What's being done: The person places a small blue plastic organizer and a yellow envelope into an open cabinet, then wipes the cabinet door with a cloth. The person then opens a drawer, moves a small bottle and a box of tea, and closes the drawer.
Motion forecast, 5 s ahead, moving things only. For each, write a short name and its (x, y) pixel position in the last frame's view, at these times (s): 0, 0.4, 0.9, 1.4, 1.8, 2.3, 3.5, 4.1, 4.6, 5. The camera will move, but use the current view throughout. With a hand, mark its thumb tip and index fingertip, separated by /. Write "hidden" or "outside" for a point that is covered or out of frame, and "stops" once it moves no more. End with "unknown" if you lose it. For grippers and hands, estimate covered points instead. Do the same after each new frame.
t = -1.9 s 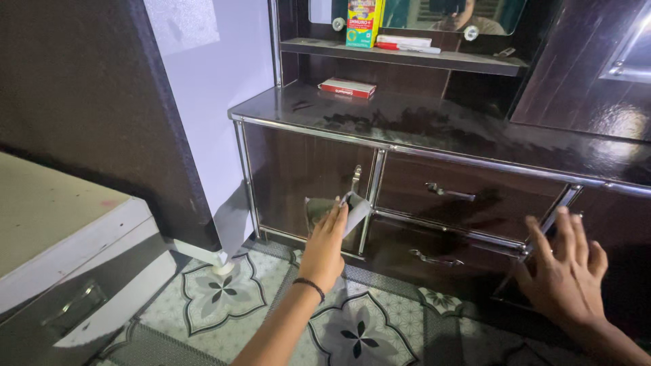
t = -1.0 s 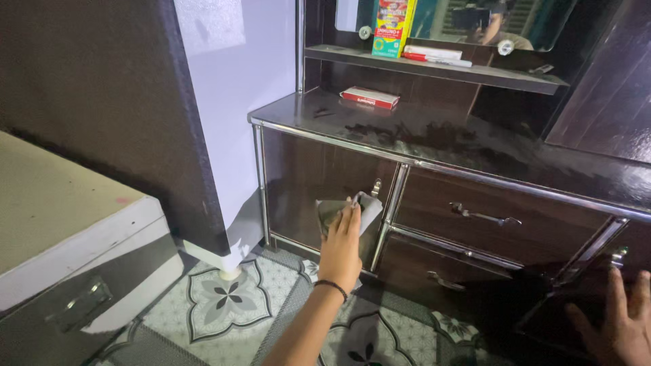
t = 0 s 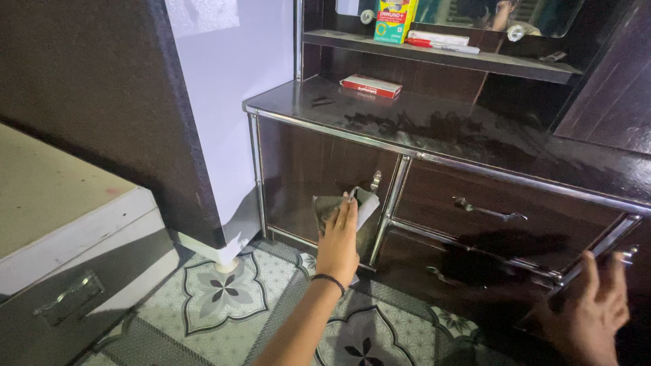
grey cleaning cloth: (345, 210) (344, 211) (341, 211) (342, 211) (344, 212) (342, 217) (314, 300) (330, 321) stops
dark brown drawer with metal handle: (453, 279) (453, 279) (454, 280) (455, 279) (454, 284) (457, 302) (458, 361) outside stops
black fluffy scrunchie: hidden hidden hidden hidden hidden hidden (460, 296) (460, 296) (490, 281) (500, 284)
left hand: (350, 244)/(352, 201) (351, 246)/(352, 202) (349, 248)/(348, 202) (348, 244)/(350, 202) (348, 245)/(351, 202) (346, 253)/(349, 207) (322, 308)/(335, 269) (437, 280)/(419, 261) (434, 315)/(435, 260) (441, 326)/(431, 259)
right hand: (531, 296)/(593, 255) (494, 318)/(496, 272) (489, 324)/(488, 279) (483, 325)/(488, 293) (481, 333)/(482, 300) (478, 349)/(480, 314) outside (470, 317)/(470, 279) (485, 299)/(492, 272) (471, 298)/(489, 268)

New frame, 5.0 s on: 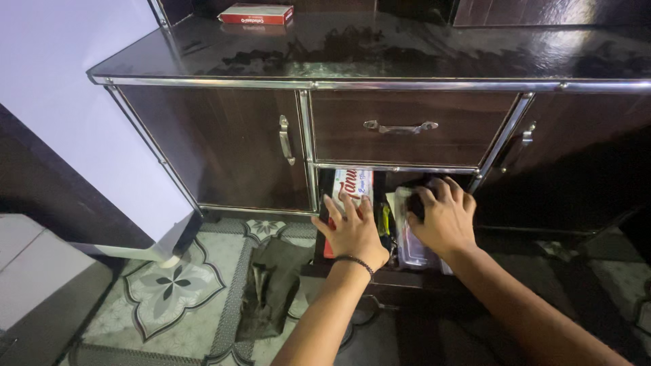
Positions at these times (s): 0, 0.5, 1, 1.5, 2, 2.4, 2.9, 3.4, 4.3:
small yellow bottle with green cap: (384, 219) (384, 219) (387, 218) (391, 217) (367, 210) (361, 210) stops
black fluffy scrunchie: (422, 199) (430, 211) stops
left hand: (383, 254)/(362, 194) (381, 267)/(362, 202) (381, 261)/(362, 203) (378, 246)/(374, 187) (384, 222)/(354, 196) (380, 218)/(344, 187) (378, 219)/(341, 187) stops
right hand: (407, 218)/(418, 185) (396, 259)/(391, 221) (398, 255)/(395, 244) (394, 224)/(391, 202) (395, 268)/(389, 245) (409, 273)/(381, 255) (403, 273)/(389, 265) (401, 257)/(407, 250) (393, 240)/(400, 234)

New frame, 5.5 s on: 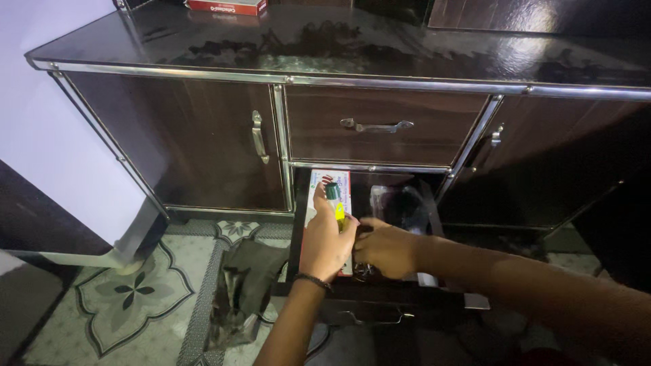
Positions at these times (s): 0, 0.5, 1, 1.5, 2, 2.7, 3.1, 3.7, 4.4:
small yellow bottle with green cap: (337, 204) (337, 202) (336, 200) (335, 201) (333, 201) (335, 203) (339, 183) (346, 194) (339, 199)
left hand: (352, 217)/(315, 182) (353, 218)/(317, 183) (349, 213)/(314, 183) (349, 215)/(311, 186) (346, 215)/(310, 184) (347, 216)/(315, 184) (337, 204)/(326, 167) (346, 208)/(338, 181) (343, 211)/(331, 199)
right hand: (380, 268)/(361, 263) (381, 263)/(366, 260) (359, 228)/(363, 219) (358, 194)/(359, 189) (383, 266)/(360, 254) (361, 242)/(362, 224) (365, 234)/(363, 217) (364, 211)/(365, 203) (370, 215)/(366, 215)

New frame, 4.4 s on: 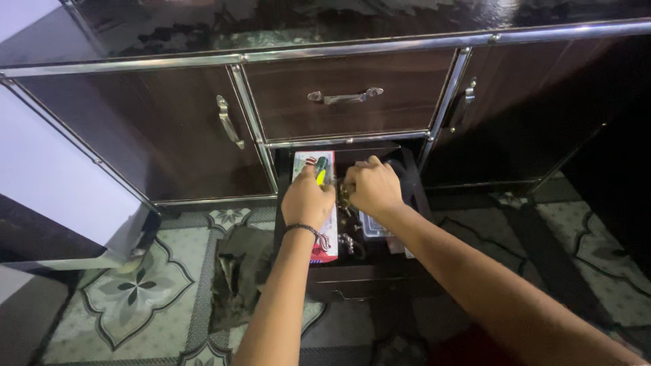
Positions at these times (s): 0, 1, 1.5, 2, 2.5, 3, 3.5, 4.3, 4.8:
small yellow bottle with green cap: (321, 173) (325, 180) (326, 180) (327, 178) (326, 180) (328, 178) (337, 175) (334, 168) (343, 172)
gold foil cone: (345, 198) (345, 209) (385, 149) (385, 215) (366, 208) stops
left hand: (326, 184)/(313, 174) (326, 191)/(317, 167) (328, 193)/(315, 168) (329, 191)/(318, 165) (330, 191)/(319, 165) (330, 192)/(317, 164) (340, 191)/(330, 160) (338, 185)/(323, 152) (349, 200)/(338, 157)
right hand: (354, 186)/(350, 186) (345, 216)/(344, 186) (378, 161)/(381, 141) (377, 236)/(372, 214) (371, 259)/(371, 257) (349, 192)/(346, 190) (370, 260)/(370, 262) (363, 219)/(353, 219) (341, 178)/(344, 165)

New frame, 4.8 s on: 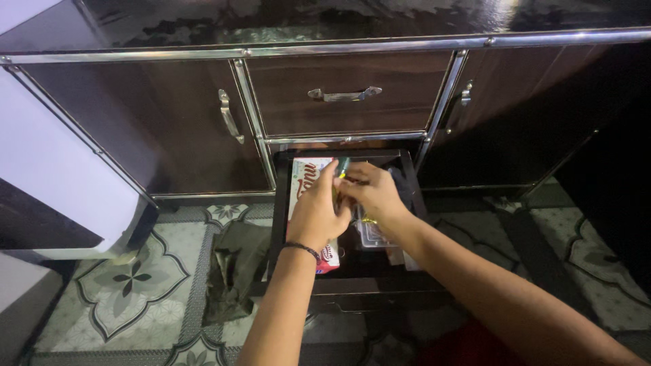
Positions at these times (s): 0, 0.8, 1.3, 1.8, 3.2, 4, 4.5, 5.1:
small yellow bottle with green cap: (341, 175) (347, 255) (347, 255) (347, 255) hidden hidden hidden hidden
left hand: (347, 203)/(336, 160) (332, 197)/(322, 174) (336, 201)/(323, 173) (319, 195)/(309, 180) (324, 194)/(315, 173) (339, 199)/(322, 173) (319, 197)/(311, 180) (311, 203)/(300, 190)
right hand: (339, 181)/(342, 168) (347, 201)/(344, 194) (382, 193)/(379, 172) (351, 212)/(344, 204) (369, 200)/(362, 194) (381, 196)/(375, 179) (348, 209)/(329, 182) (365, 262)/(361, 230)

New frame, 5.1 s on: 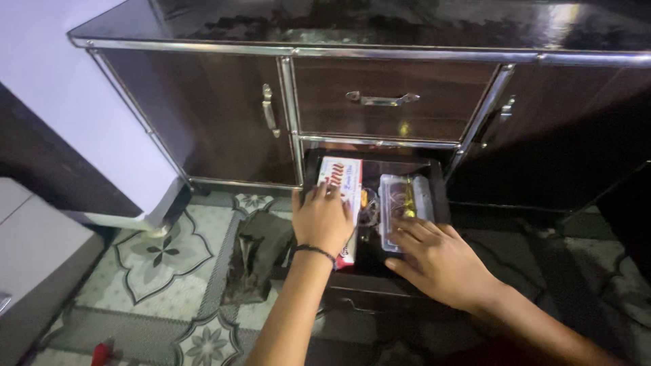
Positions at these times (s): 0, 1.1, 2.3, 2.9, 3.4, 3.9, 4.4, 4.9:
red and white Tanu box: (337, 209) (337, 209) (337, 209) (337, 209) (337, 209) (360, 198) (354, 203) (358, 208)
left hand: (346, 205)/(336, 192) (352, 250)/(347, 221) (377, 225)/(341, 182) (362, 241)/(349, 185) (362, 230)/(344, 186) (348, 224)/(330, 196) (341, 219)/(328, 201) (343, 233)/(326, 244)
right hand: (393, 265)/(392, 235) (423, 288)/(422, 265) (438, 242)/(438, 232) (437, 242)/(437, 230) (430, 239)/(432, 221) (353, 207)/(365, 205) (356, 210)/(359, 211) (354, 224)/(370, 228)

